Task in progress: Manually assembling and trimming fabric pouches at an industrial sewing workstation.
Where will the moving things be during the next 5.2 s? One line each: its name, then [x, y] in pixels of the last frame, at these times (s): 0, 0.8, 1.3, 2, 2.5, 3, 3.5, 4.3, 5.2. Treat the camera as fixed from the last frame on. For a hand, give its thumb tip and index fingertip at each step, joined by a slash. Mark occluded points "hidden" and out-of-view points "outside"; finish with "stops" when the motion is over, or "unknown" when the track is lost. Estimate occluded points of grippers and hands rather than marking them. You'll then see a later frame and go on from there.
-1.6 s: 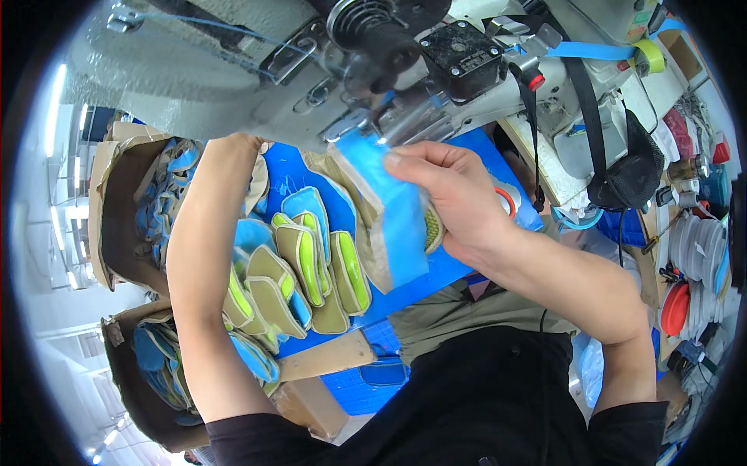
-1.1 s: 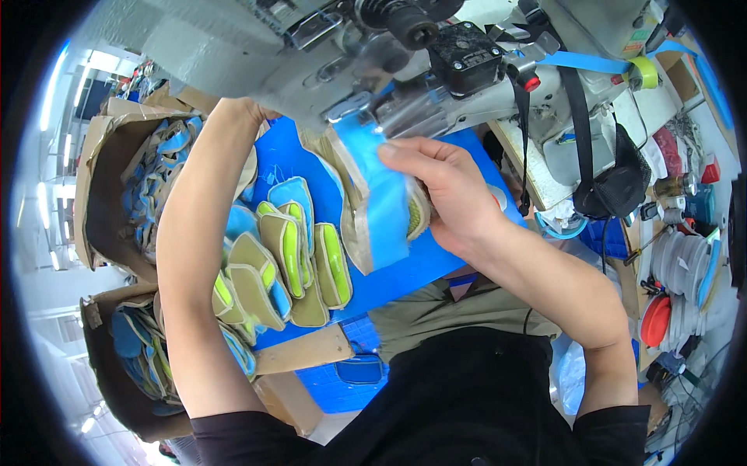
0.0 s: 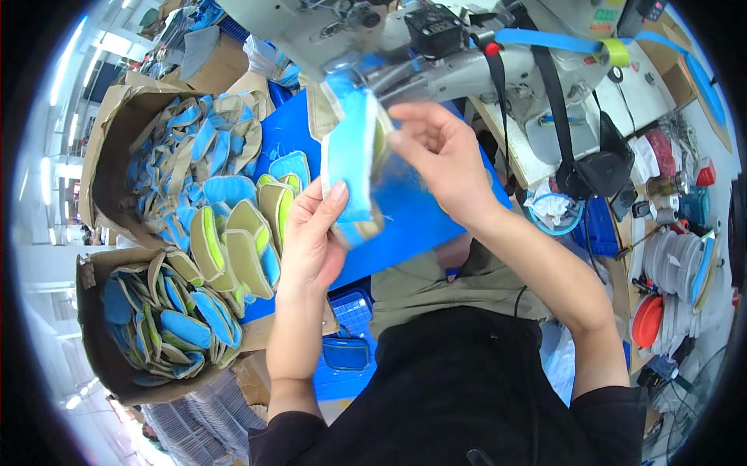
blue and khaki fabric pouch: [350, 157] [371, 166] [374, 163] [368, 160] [367, 162] [367, 163] [371, 164] [369, 163] [377, 162]
left hand: [340, 188]/[357, 174] [399, 227]/[397, 200] [420, 226]/[420, 205] [395, 234]/[389, 205] [402, 233]/[397, 211] [406, 233]/[406, 214] [404, 233]/[404, 211] [402, 234]/[403, 213] [352, 204]/[348, 189]
right hand: [394, 138]/[392, 119] [402, 141]/[378, 129] [395, 138]/[368, 132] [394, 132]/[377, 120] [389, 182]/[386, 177] [387, 178]/[394, 163] [377, 137]/[395, 131] [382, 151]/[378, 140] [404, 204]/[411, 221]

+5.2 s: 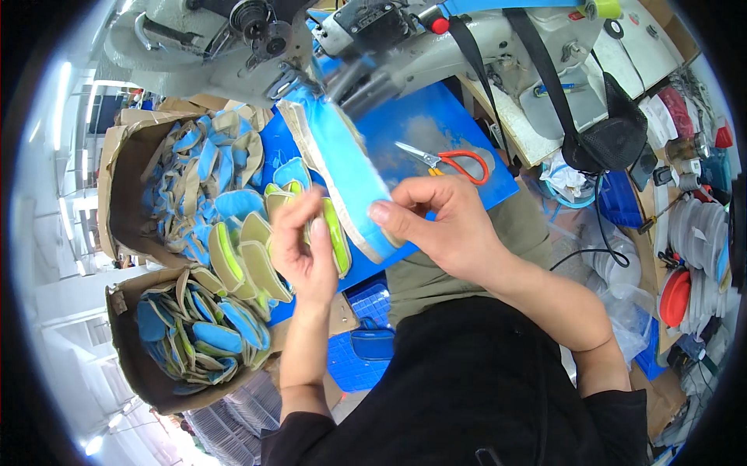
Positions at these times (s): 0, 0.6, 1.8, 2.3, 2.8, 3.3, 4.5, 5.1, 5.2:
blue and khaki fabric pouch: [344, 175] [334, 160] [338, 149] [323, 172] [318, 164] [341, 153] [340, 153] [338, 151] [328, 153]
left hand: [335, 215]/[328, 201] [325, 153]/[310, 140] [341, 142]/[343, 120] [319, 133]/[323, 118] [309, 142]/[297, 127] [334, 161]/[348, 136] [336, 152]/[343, 134] [334, 141]/[332, 119] [320, 139]/[303, 114]
right hand: [376, 215]/[390, 229] [358, 153]/[369, 123] [355, 132]/[350, 119] [320, 194]/[329, 209] [340, 139]/[353, 129] [346, 142]/[352, 125] [350, 138]/[353, 127] [352, 133]/[353, 121] [341, 141]/[347, 130]

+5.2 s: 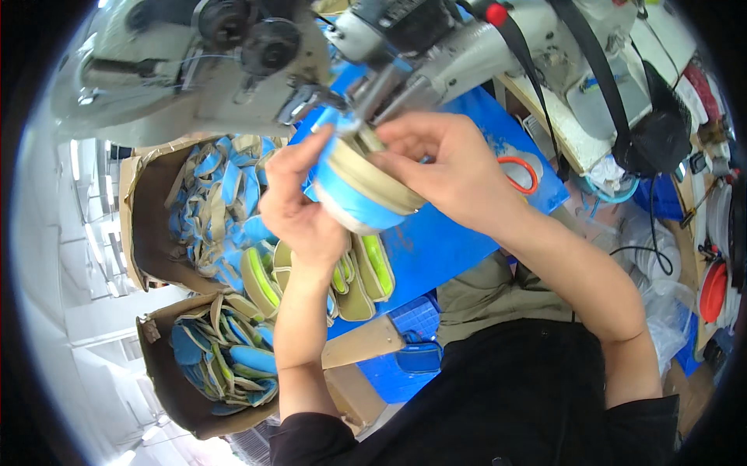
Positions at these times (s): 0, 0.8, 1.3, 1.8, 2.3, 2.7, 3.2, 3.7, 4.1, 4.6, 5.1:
blue and khaki fabric pouch: [362, 178] [390, 186] [390, 181] [365, 176] [354, 176] [362, 181] [378, 172] [386, 177] [388, 178] [390, 176] [368, 179]
scissors with red and yellow handles: [517, 174] [517, 174] [517, 174] [517, 174] [517, 174] [517, 174] [482, 181] [480, 216] [462, 207] [496, 217] [472, 182]
left hand: [350, 162]/[327, 135] [383, 189]/[385, 164] [376, 185]/[387, 160] [385, 173]/[348, 154] [347, 166]/[335, 155] [377, 178]/[346, 151] [397, 186]/[374, 175] [394, 188]/[380, 170] [396, 189]/[378, 169] [402, 188]/[379, 167] [372, 183]/[349, 171]
right hand: [377, 164]/[381, 148] [407, 173]/[395, 161] [408, 163]/[395, 153] [384, 163]/[376, 152] [385, 173]/[377, 156] [387, 169]/[377, 155] [518, 201]/[501, 162] [478, 265]/[476, 185] [462, 260]/[466, 177] [484, 253]/[492, 200] [476, 184]/[470, 164]

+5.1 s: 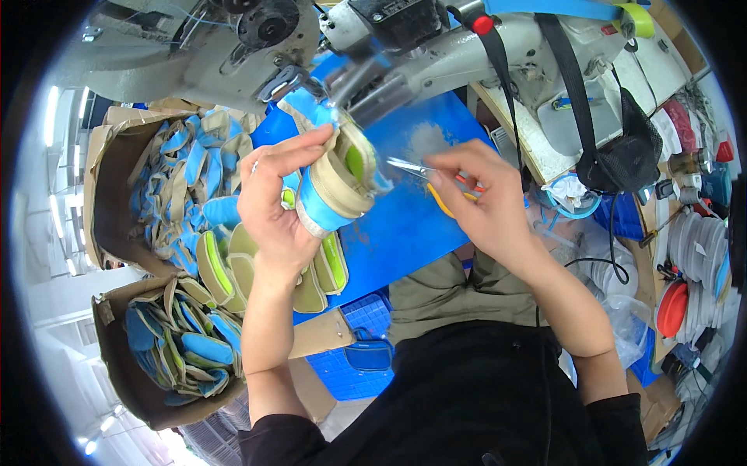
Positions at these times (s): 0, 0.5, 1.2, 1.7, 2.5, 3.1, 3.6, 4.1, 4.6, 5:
blue and khaki fabric pouch: [335, 167] [321, 165] [336, 169] [342, 162] [317, 158] [345, 156] [338, 137] stops
scissors with red and yellow handles: [437, 179] [471, 173] [471, 173] [471, 173] [471, 173] [471, 173] [436, 181] [516, 203] [486, 114] [437, 113]
left hand: [339, 170]/[318, 156] [313, 152]/[299, 139] [350, 175]/[324, 152] [353, 158]/[336, 137] [329, 147]/[304, 124] [346, 152]/[337, 139] [312, 171]/[299, 153] [360, 186]/[350, 178] [368, 187]/[361, 182] [369, 186]/[361, 181]
right hand: [439, 183]/[436, 164] [357, 153]/[360, 128] [359, 157]/[357, 150] [357, 142]/[350, 134] [350, 146]/[349, 134] [350, 139]/[348, 121] [473, 202]/[456, 169] [551, 254]/[522, 168] [530, 134]/[472, 73] [474, 124]/[423, 73]

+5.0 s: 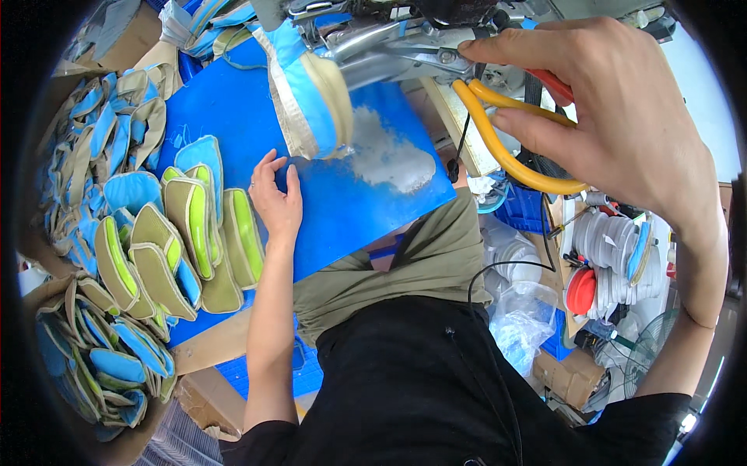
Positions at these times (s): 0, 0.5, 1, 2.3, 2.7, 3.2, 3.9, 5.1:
blue and khaki fabric pouch: [309, 96] [309, 96] [309, 96] [288, 132] [313, 139] [314, 138] [293, 131] [321, 137]
scissors with red and yellow handles: [484, 89] [502, 92] [488, 216] [428, 174] stops
left hand: [293, 167]/[285, 161] [292, 167]/[284, 161] [277, 170]/[275, 162] [303, 116]/[287, 83] [322, 144]/[337, 109] [316, 136]/[333, 109] [279, 71]/[298, 76] [341, 84]/[314, 60]
right hand: [506, 108]/[471, 51] [532, 117]/[488, 58] [509, 242]/[499, 193] [313, 107]/[335, 93] [317, 113]/[330, 101] [323, 99]/[330, 88] [317, 114]/[326, 93] [352, 118]/[336, 100]

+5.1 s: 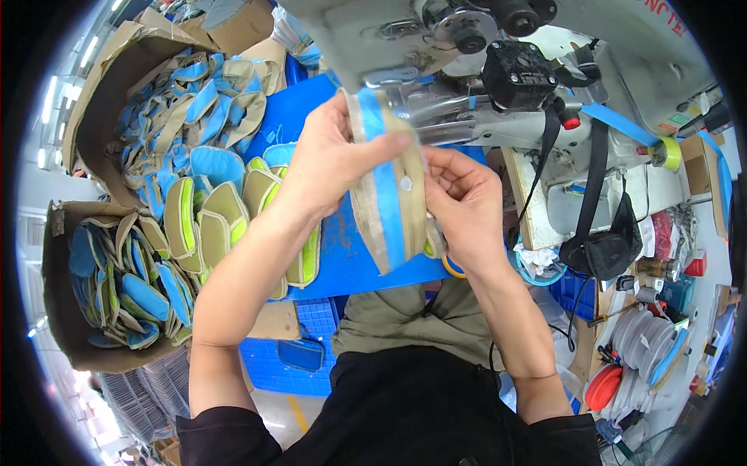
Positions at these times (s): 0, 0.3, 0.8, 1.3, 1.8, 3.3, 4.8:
blue and khaki fabric pouch: [390, 181] [392, 176] [379, 180] [374, 187] [377, 179] [385, 186] [389, 177]
left hand: [412, 141]/[396, 111] [414, 135]/[398, 112] [361, 159]/[368, 164] [342, 173]/[367, 158] [381, 169]/[403, 150] [409, 175]/[410, 175] [370, 153]/[377, 129]
right hand: [418, 172]/[408, 152] [417, 171]/[409, 149] [429, 230]/[441, 179] [422, 247]/[416, 239] [385, 253]/[400, 206] [415, 234]/[419, 209] [436, 196]/[420, 178]

